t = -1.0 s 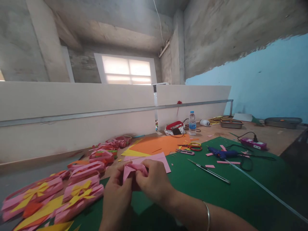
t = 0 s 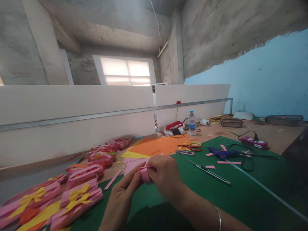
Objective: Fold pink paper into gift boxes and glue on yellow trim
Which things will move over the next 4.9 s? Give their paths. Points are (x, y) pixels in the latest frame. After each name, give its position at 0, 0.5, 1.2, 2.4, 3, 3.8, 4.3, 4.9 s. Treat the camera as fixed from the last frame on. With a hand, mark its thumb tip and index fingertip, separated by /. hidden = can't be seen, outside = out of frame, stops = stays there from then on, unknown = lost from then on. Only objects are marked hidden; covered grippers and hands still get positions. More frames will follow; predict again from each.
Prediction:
folded pink paper box: (144, 173) (147, 176) (151, 176) (153, 181) (150, 167) (149, 173) (150, 174) (149, 170)
left hand: (142, 170)/(145, 163) (141, 168)/(151, 163) (147, 173)/(154, 172) (154, 186)/(151, 188) (146, 171)/(145, 174) (149, 174)/(150, 174) (150, 171)/(153, 176) (155, 180)/(153, 170)
right hand: (150, 169)/(147, 175) (153, 171)/(144, 172) (155, 168)/(152, 174) (153, 177)/(153, 177) (157, 166)/(155, 167) (158, 173)/(153, 172) (156, 172)/(160, 176) (153, 172)/(156, 176)

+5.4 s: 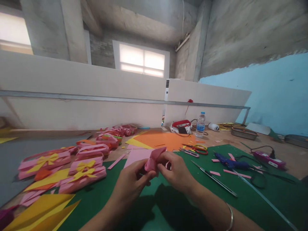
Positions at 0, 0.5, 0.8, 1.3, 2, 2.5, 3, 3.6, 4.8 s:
folded pink paper box: (154, 160) (150, 165) (145, 170) (146, 174) (153, 164) (154, 172) (152, 174) (153, 171) (154, 171)
left hand: (159, 171)/(157, 170) (141, 152)/(161, 155) (137, 153)/(152, 157) (142, 156)/(154, 155) (138, 153)/(154, 156) (152, 179)/(151, 170) unknown
right hand: (159, 166)/(157, 168) (152, 173)/(151, 172) (149, 177)/(142, 184) (143, 180)/(138, 184) (147, 177)/(140, 177) (147, 188)/(146, 184) (161, 178)/(152, 181) (161, 183)/(158, 183) (160, 179)/(156, 182)

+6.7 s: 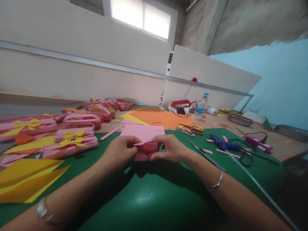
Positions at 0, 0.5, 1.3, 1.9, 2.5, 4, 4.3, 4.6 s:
folded pink paper box: (146, 151) (147, 154) (147, 156) (147, 158) (146, 157) (149, 157) (148, 150) (147, 153)
left hand: (138, 150)/(144, 149) (139, 152)/(144, 153) (138, 153)/(143, 155) (144, 158)/(146, 162) (143, 160)/(146, 164) (145, 153)/(144, 161) (144, 149)/(143, 154) (146, 148)/(144, 155)
right hand: (150, 161)/(149, 150) (153, 150)/(151, 151) (157, 151)/(153, 156) (152, 160)/(152, 158) (151, 160)/(152, 158) (156, 151)/(158, 156) (154, 149)/(157, 149) (152, 154)/(157, 153)

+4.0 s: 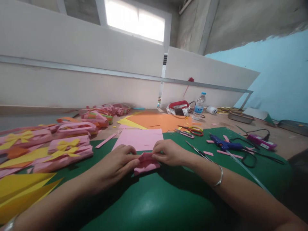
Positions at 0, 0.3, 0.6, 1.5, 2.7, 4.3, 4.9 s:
folded pink paper box: (146, 163) (144, 156) (143, 160) (143, 161) (144, 164) (143, 168) (143, 162)
left hand: (141, 160)/(141, 168) (140, 156)/(139, 161) (142, 154)/(140, 162) (139, 157)/(137, 163) (135, 161)/(139, 166) unknown
right hand: (153, 156)/(155, 162) (151, 154)/(154, 155) (149, 160)/(154, 159) (150, 157)/(152, 159) (153, 161)/(153, 162) (155, 163)/(151, 167) (148, 152)/(151, 159)

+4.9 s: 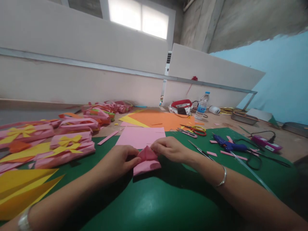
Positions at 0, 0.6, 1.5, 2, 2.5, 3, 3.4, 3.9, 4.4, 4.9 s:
folded pink paper box: (146, 161) (145, 162) (146, 166) (142, 166) (143, 164) (143, 166) (143, 166) (141, 161) (143, 153) (142, 152)
left hand: (142, 159)/(139, 167) (143, 158)/(141, 162) (138, 163)/(139, 169) (139, 161)/(143, 167) (139, 160)/(143, 167) (139, 162)/(137, 170) (129, 161)/(124, 171) (134, 173)/(141, 149) (144, 175)/(147, 140) (145, 166)/(148, 142)
right hand: (151, 151)/(154, 158) (155, 156)/(153, 158) (158, 162)/(158, 165) (158, 156)/(151, 158) (155, 156)/(151, 160) (151, 161)/(151, 162) (153, 161)/(154, 162) (155, 155)/(152, 157) (157, 146)/(155, 150) (157, 148)/(153, 148)

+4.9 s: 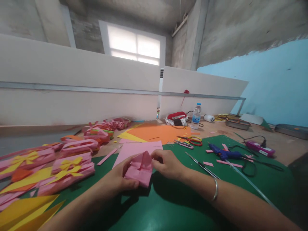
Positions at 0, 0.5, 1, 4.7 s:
folded pink paper box: (140, 169) (122, 190) stops
long pink paper strip: (107, 157) (110, 154) (113, 155) hidden
left hand: (143, 183)/(146, 158) (107, 155)/(113, 151) (123, 170)/(132, 160) unknown
right hand: (155, 163)/(151, 164) (160, 172)/(154, 174) (167, 149)/(163, 149) (154, 175)/(149, 164)

